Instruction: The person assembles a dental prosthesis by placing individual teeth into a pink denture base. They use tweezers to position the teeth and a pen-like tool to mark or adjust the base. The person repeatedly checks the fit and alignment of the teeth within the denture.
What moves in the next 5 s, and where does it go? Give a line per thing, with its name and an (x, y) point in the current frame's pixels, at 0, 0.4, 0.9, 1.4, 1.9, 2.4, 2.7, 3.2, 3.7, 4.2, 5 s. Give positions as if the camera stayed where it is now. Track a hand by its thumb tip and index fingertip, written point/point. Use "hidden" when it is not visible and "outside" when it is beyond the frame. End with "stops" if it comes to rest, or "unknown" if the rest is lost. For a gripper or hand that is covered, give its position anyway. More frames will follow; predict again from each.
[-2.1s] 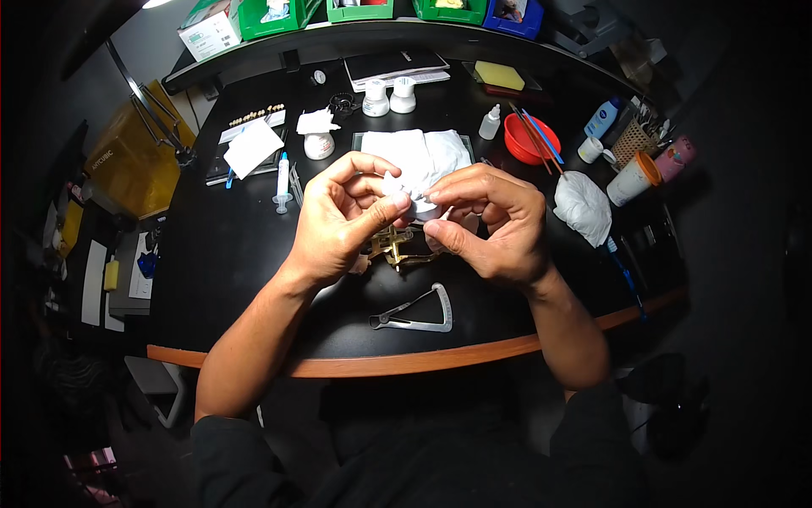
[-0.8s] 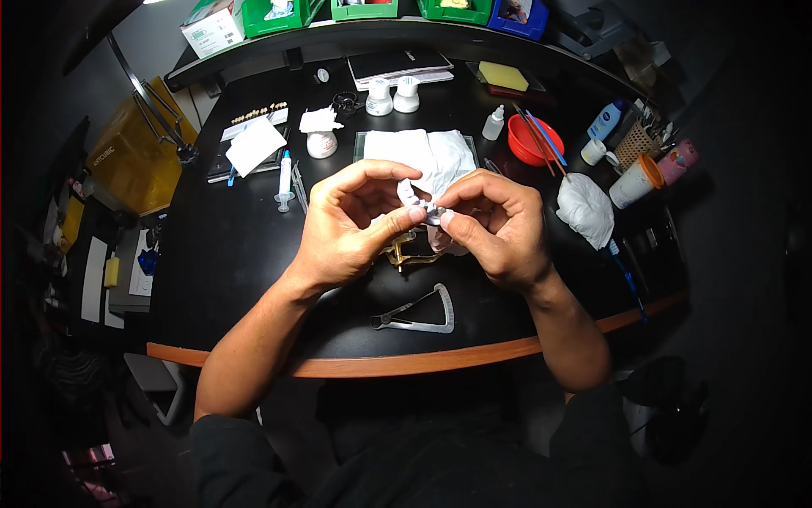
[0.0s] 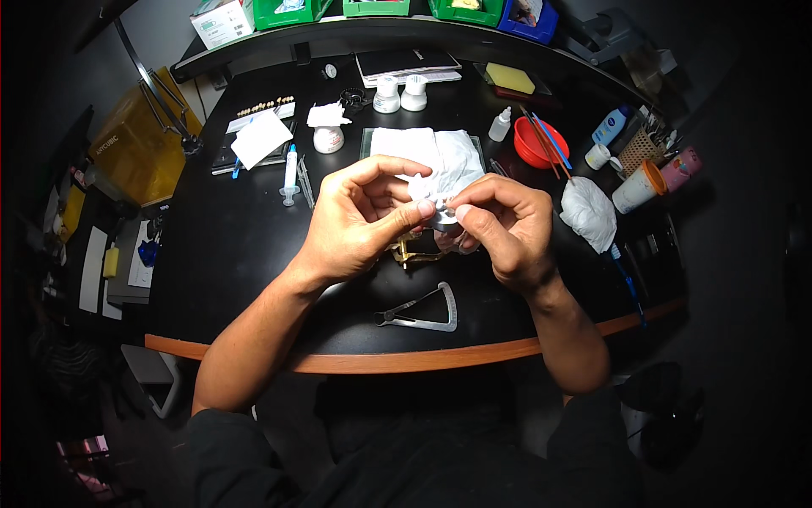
white dental arch model: (430, 202) (430, 201) (421, 186) (383, 156) (350, 124) (295, 115) (267, 112) (252, 116) (332, 125) (361, 144) (384, 155)
metal scalpel: hidden hidden hidden hidden hidden hidden hidden hidden hidden (632, 251) (561, 212)
small metal tooth crown: (448, 206) (445, 207) (470, 242) (486, 265) (486, 265) (486, 265) (486, 265) (486, 265) (486, 265) hidden hidden
left hand: (426, 211)/(428, 172) (429, 215)/(431, 175) (418, 193)/(412, 160) (379, 160)/(372, 132) (333, 130)/(327, 107) (278, 114)/(275, 103) (242, 113)/(242, 102) (234, 112)/(239, 100) (319, 118)/(319, 103) (354, 134)/(353, 109) (380, 166)/(367, 132)
right hand: (463, 212)/(453, 210) (455, 214)/(453, 209) (501, 240)/(503, 234) (543, 210)/(542, 205) (596, 141)/(596, 142) (588, 140)/(586, 137) (502, 163)/(501, 162) (474, 305)/(474, 305) (640, 273)/(649, 266) (644, 275)/(647, 274) (523, 150)/(519, 127)

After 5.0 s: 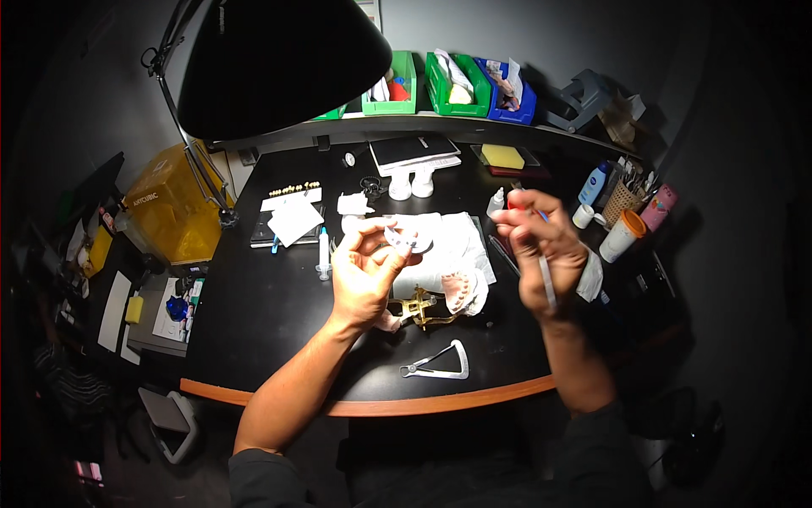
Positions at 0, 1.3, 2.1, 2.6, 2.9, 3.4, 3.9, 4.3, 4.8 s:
white dental arch model: (407, 240) (431, 271) (434, 281) (434, 281) (435, 279) (435, 279) (426, 272) (416, 263) (410, 258)
metal scalpel: (544, 272) (496, 307) (502, 305) (503, 303) (503, 300) (501, 298) (536, 285) (536, 298) (536, 308)
left hand: (405, 249)/(393, 222) (438, 283)/(416, 276) (442, 293)/(420, 291) (442, 295)/(421, 293) (442, 296)/(418, 291) (440, 296)/(420, 289) (428, 288)/(411, 279) (416, 272)/(402, 250) (416, 269)/(393, 230)
right hand: (510, 231)/(506, 213) (464, 290)/(468, 279) (464, 288)/(470, 288) (463, 291)/(470, 291) (464, 290)/(470, 289) (462, 290)/(469, 289) (495, 279)/(492, 275) (532, 235)/(526, 236) (531, 314)/(532, 307)

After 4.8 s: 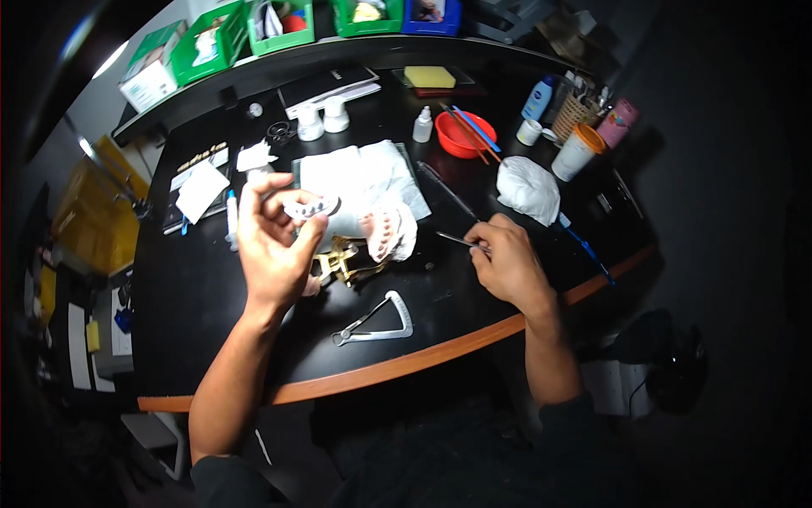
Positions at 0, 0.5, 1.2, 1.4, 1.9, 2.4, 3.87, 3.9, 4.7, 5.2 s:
white dental arch model: (312, 208) (333, 197) (370, 243) (371, 238) (368, 250) (369, 235) (332, 202) (332, 202) (349, 215) (355, 220)
metal scalpel: (472, 246) (453, 274) (453, 274) (453, 274) (453, 274) hidden hidden hidden hidden hidden
blue toothbrush: (586, 248) (582, 232) (423, 291) (435, 288) (414, 292) (491, 266) hidden hidden (496, 267) (496, 267)
small metal tooth crown: (429, 267) (429, 267) (429, 267) (429, 267) (429, 267) (429, 267) (372, 184) (364, 185) (357, 217) (356, 224)
left hand: (321, 220)/(288, 180) (330, 212)/(309, 189) (361, 248)/(371, 210) (363, 249)/(374, 208) (363, 257)/(375, 226) (361, 244)/(367, 209) (325, 212)/(310, 186) (327, 214)/(312, 187) (349, 225)/(335, 194) (355, 234)/(343, 196)
right hand: (475, 248)/(475, 239) (587, 244)/(593, 239) (450, 276)/(450, 278) (464, 278)/(466, 285) (437, 280)/(444, 290) (507, 266)/(509, 277) (388, 187)/(388, 185) (378, 186)/(377, 183) (383, 215)/(375, 208) (382, 230)/(377, 223)

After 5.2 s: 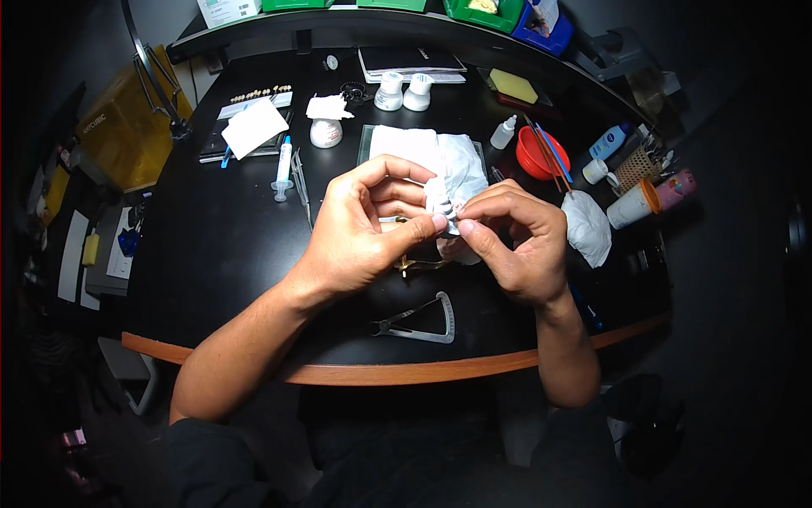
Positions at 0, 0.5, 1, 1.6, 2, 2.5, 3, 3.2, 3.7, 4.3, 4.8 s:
right hand: (464, 228)/(462, 219) (471, 237)/(467, 222) (469, 233)/(472, 227) (477, 237)/(472, 227) (477, 240)/(465, 226) (448, 245)/(461, 219) (447, 248)/(459, 219) (448, 247)/(461, 216) (451, 243)/(464, 220) (470, 238)/(467, 219) (471, 234)/(468, 221)

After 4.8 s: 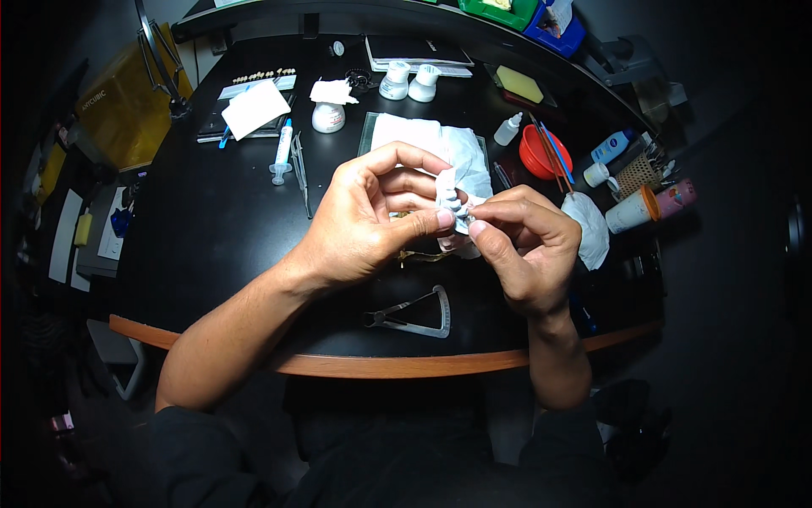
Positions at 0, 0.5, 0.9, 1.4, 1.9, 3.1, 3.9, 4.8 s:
white dental arch model: (452, 203) (451, 205) (453, 208) (447, 180) (379, 96) (384, 124) (418, 155) (430, 180)
metal scalpel: hidden hidden hidden hidden hidden (527, 275) (550, 266) (513, 256)
blue toothbrush: (580, 307) (580, 307) (580, 307) (580, 307) (580, 307) (562, 279) stops
small metal tooth crown: (468, 217) (466, 217) (467, 221) (481, 198) hidden (417, 309) stops
left hand: (447, 223)/(448, 171) (451, 223)/(447, 175) (452, 228)/(449, 179) (441, 201)/(435, 152) (363, 110)/(355, 89) (375, 135)/(369, 103) (411, 172)/(413, 117) (424, 192)/(435, 138)
right hand: (474, 228)/(472, 214) (473, 229)/(471, 216) (471, 232)/(471, 224) (486, 205)/(486, 196) (425, 312)/(418, 307) (570, 286)/(572, 277) (560, 289)/(562, 282) (469, 235)/(485, 217)

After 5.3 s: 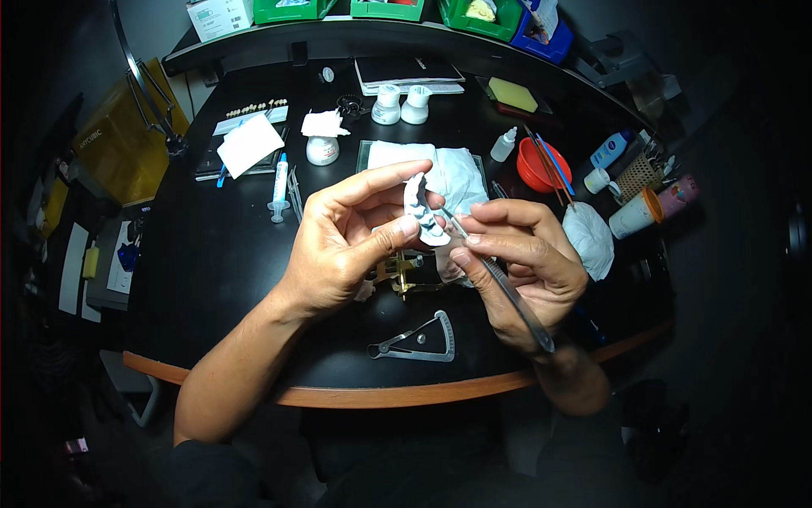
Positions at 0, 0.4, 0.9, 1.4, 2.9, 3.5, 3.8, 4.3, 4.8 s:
white dental arch model: (422, 213) (429, 227) stops
metal scalpel: (500, 278) (524, 284) (522, 293) (522, 292) (527, 288) (521, 304) (520, 304) (511, 320) (508, 322)
left hand: (419, 229)/(423, 162) (421, 237)/(429, 174) (424, 233)/(433, 183) (422, 238)/(432, 187) (430, 243)/(441, 198) (429, 239)/(441, 193) (428, 239)/(440, 192) (425, 241)/(437, 190) (421, 238)/(434, 191)
right hand: (464, 249)/(470, 236) (472, 267)/(496, 250) (464, 271)/(485, 264) (462, 272)/(482, 265) (467, 273)/(481, 270) (462, 276)/(479, 276) (461, 274)/(477, 274) (453, 280)/(472, 282) (450, 280)/(470, 280)

